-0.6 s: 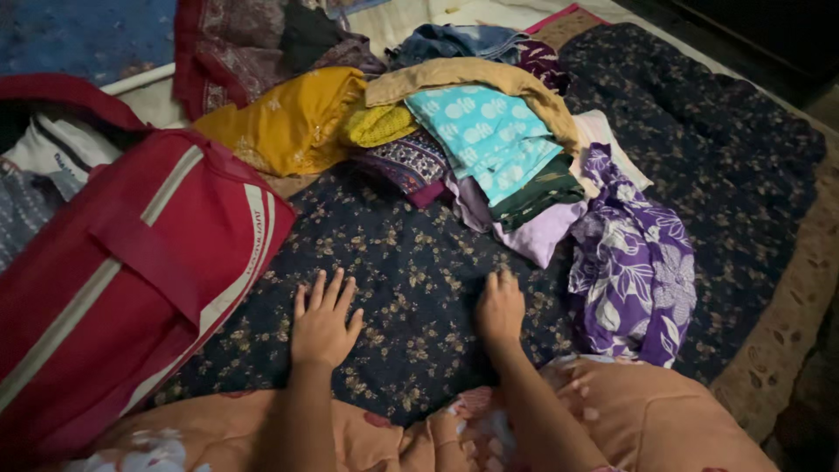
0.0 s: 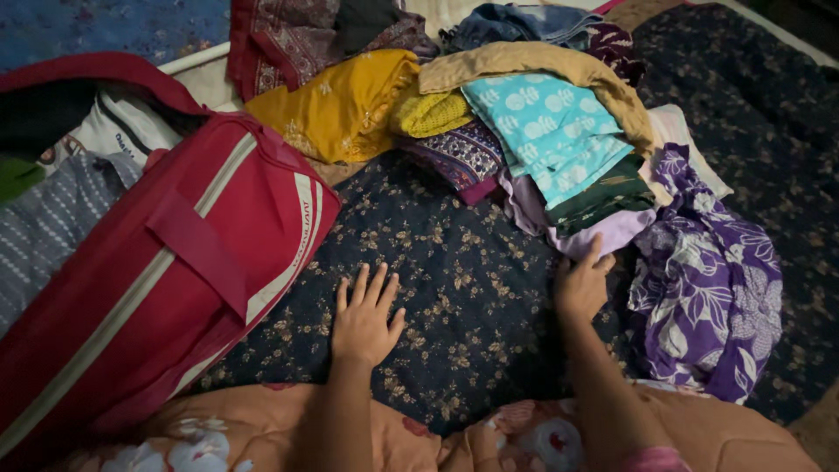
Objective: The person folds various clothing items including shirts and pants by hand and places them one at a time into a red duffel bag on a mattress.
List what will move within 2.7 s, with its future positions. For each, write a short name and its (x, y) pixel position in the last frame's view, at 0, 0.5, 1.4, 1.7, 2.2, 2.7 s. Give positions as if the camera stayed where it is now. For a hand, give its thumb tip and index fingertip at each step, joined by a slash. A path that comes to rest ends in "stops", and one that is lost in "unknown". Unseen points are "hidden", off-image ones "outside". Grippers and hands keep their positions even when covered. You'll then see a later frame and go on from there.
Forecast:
turquoise patterned folded garment: (548, 128) (548, 128) (539, 212) (523, 261) stops
dark green folded garment: (603, 198) (603, 198) (580, 314) (555, 374) (539, 375) (539, 375)
right hand: (565, 261)/(601, 238) (545, 229)/(581, 199) (491, 309)/(494, 313) (450, 373)/(457, 367) (421, 326)/(413, 308) (461, 284)/(490, 241)

